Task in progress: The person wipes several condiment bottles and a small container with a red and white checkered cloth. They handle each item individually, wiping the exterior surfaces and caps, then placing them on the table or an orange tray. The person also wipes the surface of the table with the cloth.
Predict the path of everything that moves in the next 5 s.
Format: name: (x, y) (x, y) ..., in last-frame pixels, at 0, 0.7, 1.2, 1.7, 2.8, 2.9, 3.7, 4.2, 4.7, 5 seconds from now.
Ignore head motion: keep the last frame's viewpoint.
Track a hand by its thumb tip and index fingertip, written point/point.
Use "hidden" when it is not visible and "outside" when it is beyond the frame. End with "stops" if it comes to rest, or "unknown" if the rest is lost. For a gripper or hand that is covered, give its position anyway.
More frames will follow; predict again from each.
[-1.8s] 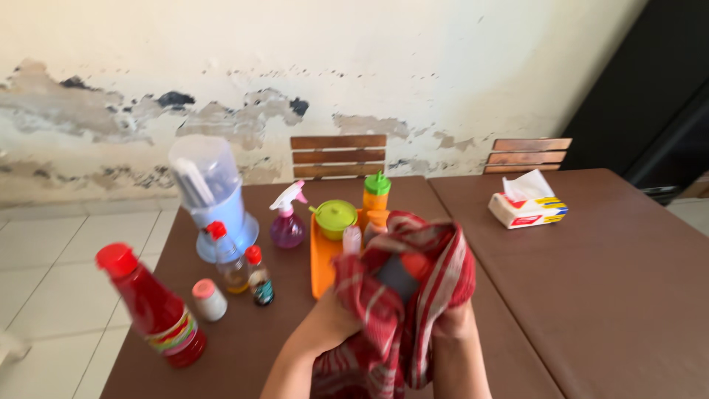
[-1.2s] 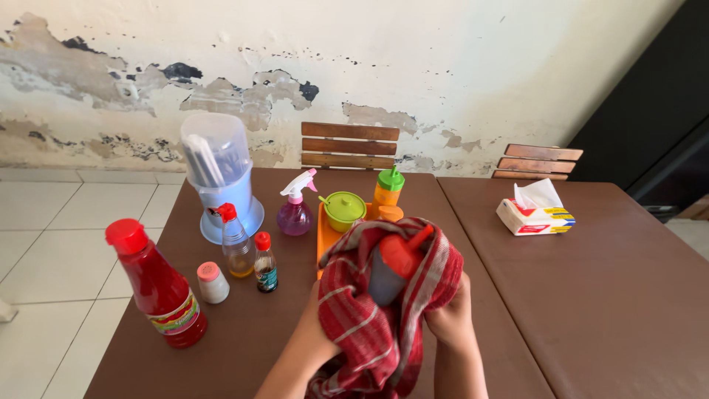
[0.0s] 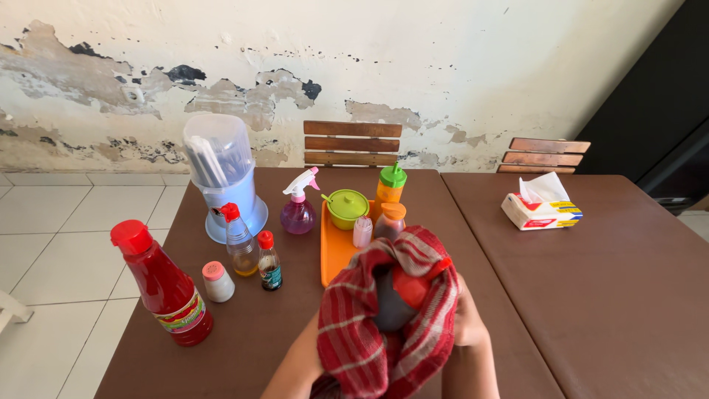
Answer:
red and white checkered cloth: (371, 327) (371, 323) (382, 349) (375, 331) (374, 307) (374, 307) (362, 320) (360, 326) (369, 334) (368, 331)
squeeze bottle with red nozzle cap: (399, 296) (395, 303) (406, 310) (388, 276) hidden hidden (387, 275) (393, 288) (398, 335) (396, 301)
left hand: (388, 310)/(381, 285) (369, 322)/(366, 302) (410, 297)/(407, 277) (420, 266)/(419, 249) (352, 288)/(363, 278) (369, 298)/(370, 280) (401, 303)/(382, 236) (377, 323)/(374, 293) (356, 323)/(359, 303) (362, 331)/(369, 321)
right hand: (418, 319)/(424, 259) (438, 271)/(430, 252) (455, 252)/(428, 247) (409, 285)/(418, 248) (424, 283)/(413, 251) (433, 282)/(416, 258) (406, 275)/(414, 244) (405, 287)/(425, 261) (436, 300)/(410, 270) (433, 278)/(422, 273)

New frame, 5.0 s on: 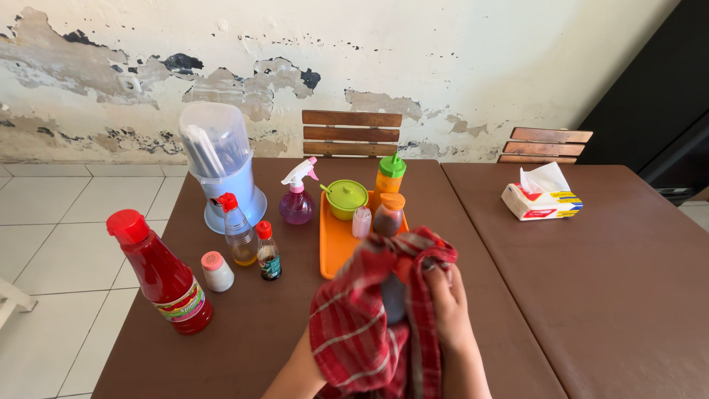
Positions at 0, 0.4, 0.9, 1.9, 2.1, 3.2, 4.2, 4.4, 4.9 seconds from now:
red and white checkered cloth: (366, 321) (361, 306) (354, 307) (354, 316) (356, 310) (381, 334) (353, 324) (360, 316) (365, 323)
squeeze bottle with red nozzle cap: (394, 292) (388, 278) (387, 282) (385, 290) (376, 263) (395, 276) (376, 271) (373, 256) (385, 274)
left hand: (360, 322)/(367, 311) (375, 292)/(373, 260) (385, 286)/(386, 242) (368, 301)/(362, 271) (365, 298)/(361, 274) (421, 279)/(416, 243) (389, 288)/(377, 237) (367, 285)/(368, 241) (369, 277)/(375, 253)
right hand: (431, 269)/(421, 264) (426, 260)/(411, 241) (390, 292)/(396, 255) (400, 298)/(400, 245) (396, 272)/(402, 246) (428, 288)/(400, 237) (424, 278)/(400, 240) (454, 240)/(432, 236) (405, 279)/(400, 252)

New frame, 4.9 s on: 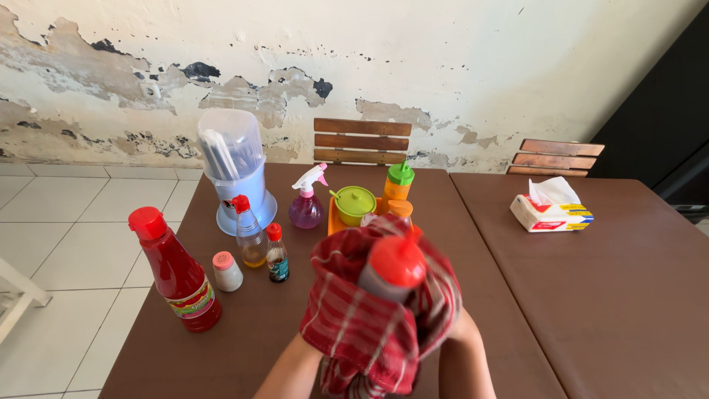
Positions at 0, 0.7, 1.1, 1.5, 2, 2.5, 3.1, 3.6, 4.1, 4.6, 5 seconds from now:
red and white checkered cloth: (371, 321) (381, 335) (370, 321) (369, 317) (369, 329) (401, 321) (372, 310) (380, 334) (342, 334) (347, 335) (345, 308)
squeeze bottle with red nozzle cap: (392, 274) (419, 290) (375, 265) (407, 266) (389, 279) (422, 262) (431, 274) (385, 287) (355, 288) (348, 285) (380, 257)
left hand: (377, 275)/(383, 252) (361, 305)/(376, 284) (364, 297)/(368, 273) (398, 315)/(388, 277) (382, 290)/(376, 258) (403, 305)/(401, 281) (393, 286)/(400, 245) (384, 282)/(386, 249) (337, 289)/(352, 264) (338, 289)/(340, 262) (352, 285)/(352, 255)
right hand: (411, 280)/(408, 254) (409, 297)/(414, 260) (397, 316)/(391, 288) (391, 294)/(402, 253) (406, 317)/(399, 292) (442, 270)/(433, 243) (417, 304)/(443, 255) (417, 274)/(398, 258) (382, 280)/(372, 263) (372, 293)/(360, 277) (384, 284)/(375, 261)

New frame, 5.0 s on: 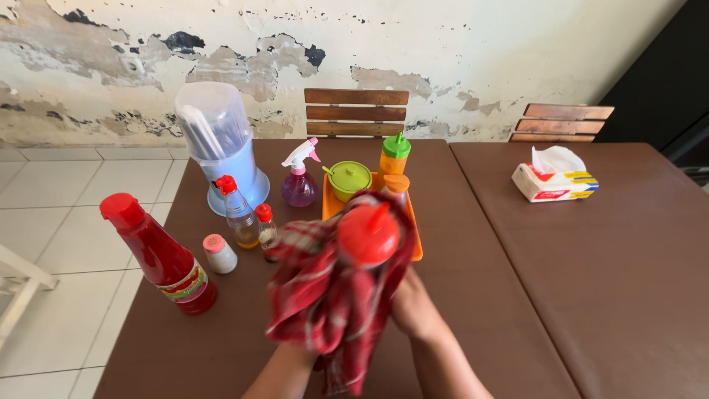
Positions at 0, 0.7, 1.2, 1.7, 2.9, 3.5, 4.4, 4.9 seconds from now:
red and white checkered cloth: (332, 294) (354, 289) (343, 285) (347, 290) (369, 301) (374, 307) (432, 274) (413, 286)
squeeze bottle with red nozzle cap: (368, 239) (364, 230) (364, 230) (360, 223) (368, 229) (337, 265) (262, 268) (258, 263)
left hand: (338, 271)/(338, 239) (349, 254)/(351, 219) (353, 258)/(348, 223) (356, 265)/(348, 225) (309, 259)/(288, 220) (281, 251)/(272, 246) (261, 240)/(242, 231) (334, 258)/(329, 243)
right hand: (373, 267)/(364, 244) (407, 236)/(397, 235) (410, 254)/(395, 226) (397, 267)/(387, 219) (397, 229)/(387, 204) (400, 236)/(392, 241) (480, 212)/(468, 222) (492, 231)/(482, 224)

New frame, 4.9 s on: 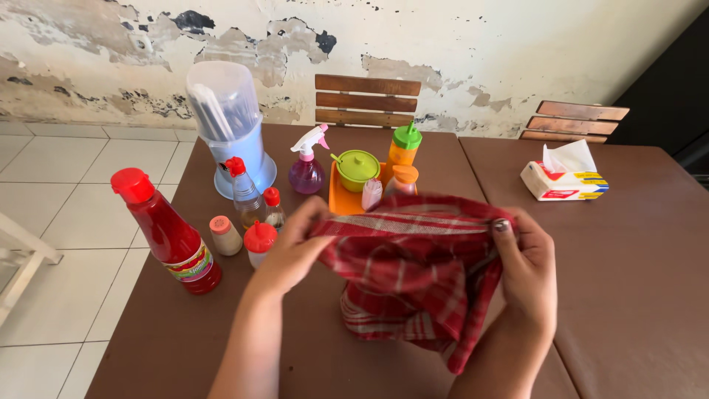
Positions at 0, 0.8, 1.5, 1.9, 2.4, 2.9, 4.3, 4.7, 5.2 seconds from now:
red and white checkered cloth: (415, 272) (345, 285) (506, 261) (561, 277) (569, 279) (487, 263) (452, 298) (444, 288) (447, 298)
small translucent toothpick container: (371, 194) (371, 194) (371, 194) (365, 185) (376, 184) (400, 235) (457, 269) (461, 247) (459, 256)
left hand: (337, 242)/(333, 226) (270, 212)/(288, 223) (345, 223)/(326, 197) (372, 196)/(353, 189) (380, 193)/(362, 177) (426, 234)/(417, 209) (434, 303)/(457, 273) (449, 264)/(443, 244) (463, 296)/(472, 265)
right hand: (497, 220)/(488, 212) (434, 276)/(418, 264) (490, 213)/(486, 194) (585, 230)/(584, 209) (559, 254)/(554, 234) (466, 268)/(475, 239) (474, 285)/(460, 238) (465, 260)/(465, 238) (485, 261)/(489, 236)

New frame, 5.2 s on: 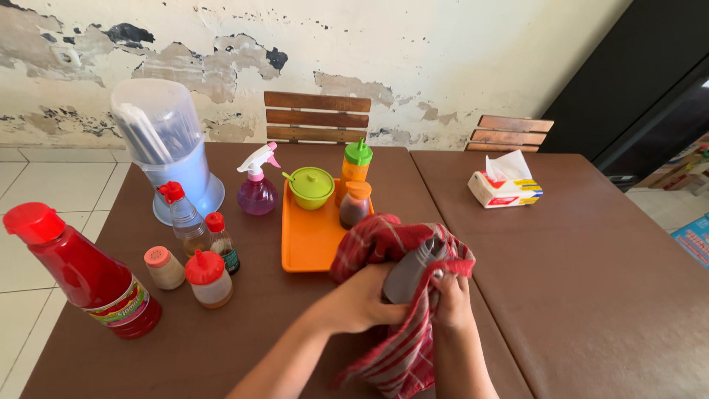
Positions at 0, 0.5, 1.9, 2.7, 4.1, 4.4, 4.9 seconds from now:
red and white checkered cloth: (404, 314) (399, 298) (384, 317) (385, 339) (462, 303) (470, 303) (462, 308)
small translucent toothpick container: (412, 272) (408, 238) (361, 233) (387, 245) (264, 249) stops
dark sauce bottle with orange cap: (354, 205) (354, 205) (354, 205) (354, 205) (354, 205) (357, 204) (361, 229)
left hand: (416, 313)/(424, 280) (387, 265)/(384, 231) (382, 251)/(376, 215) (402, 264)/(387, 220) (328, 226)/(308, 199) (371, 220)/(341, 205) (372, 253)/(347, 229)
right hand: (438, 274)/(441, 249) (397, 260)/(397, 248) (400, 261)/(399, 253) (400, 244)/(378, 241) (551, 236)/(532, 237) (554, 251)/(535, 244) (544, 253)/(528, 246)

